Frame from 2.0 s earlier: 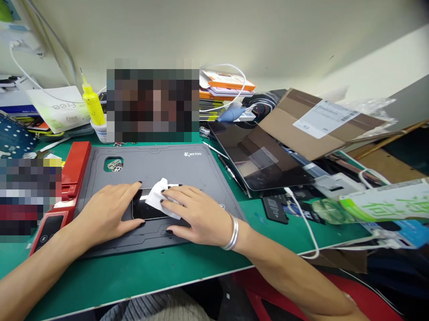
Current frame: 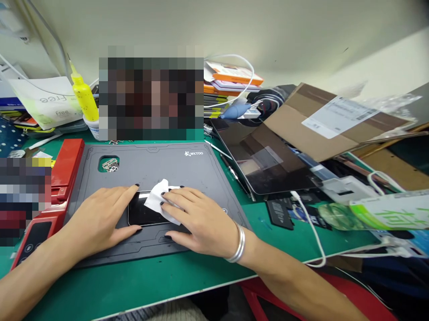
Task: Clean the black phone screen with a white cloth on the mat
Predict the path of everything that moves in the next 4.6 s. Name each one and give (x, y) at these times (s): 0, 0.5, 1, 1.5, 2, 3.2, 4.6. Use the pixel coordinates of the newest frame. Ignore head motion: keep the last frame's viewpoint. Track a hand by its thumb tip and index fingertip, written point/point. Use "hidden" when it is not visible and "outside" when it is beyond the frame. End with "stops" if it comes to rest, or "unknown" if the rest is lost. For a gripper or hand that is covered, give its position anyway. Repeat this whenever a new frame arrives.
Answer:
white cloth: (160, 198) (161, 195) (165, 199) (162, 202) (165, 205) (208, 173) (208, 173)
right hand: (165, 233)/(162, 211) (166, 230)/(162, 209) (167, 227)/(166, 211) (168, 228)/(168, 218) (168, 227)/(169, 218) (183, 216)/(173, 195) (192, 208)/(171, 195)

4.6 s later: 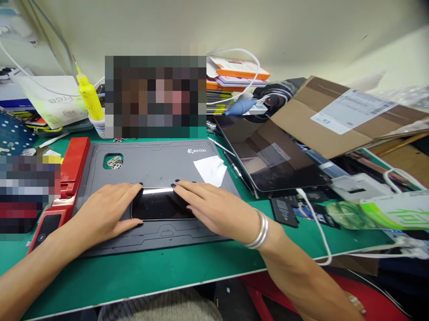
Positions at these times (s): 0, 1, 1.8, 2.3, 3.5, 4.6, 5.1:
left hand: (141, 217)/(141, 191) (141, 218)/(140, 196) (141, 217)/(138, 198) (140, 217)/(136, 200) (141, 217)/(142, 192) stops
right hand: (194, 204)/(173, 191) (199, 189)/(185, 181) (194, 190)/(186, 181) (193, 188)/(188, 181) (193, 190)/(189, 184) (184, 214)/(172, 190) (185, 213)/(170, 189)

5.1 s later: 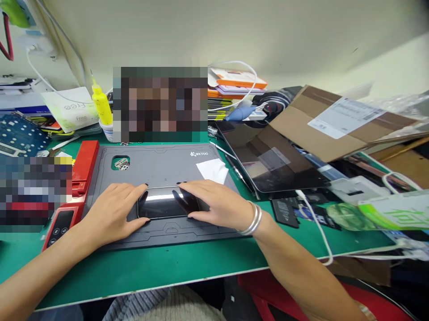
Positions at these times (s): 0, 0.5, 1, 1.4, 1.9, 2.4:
clear screen protector film: (168, 202) (167, 202) (167, 196) (166, 193) (161, 193) (142, 159)
left hand: (145, 215)/(146, 190) (145, 216)/(147, 192) (144, 211)/(145, 189) (136, 203)/(142, 185) (137, 192)/(136, 176) (122, 146)/(104, 124)
right hand: (189, 212)/(174, 189) (191, 211)/(177, 189) (192, 203)/(179, 180) (189, 193)/(177, 176) (184, 191)/(172, 178) (187, 186)/(179, 172)

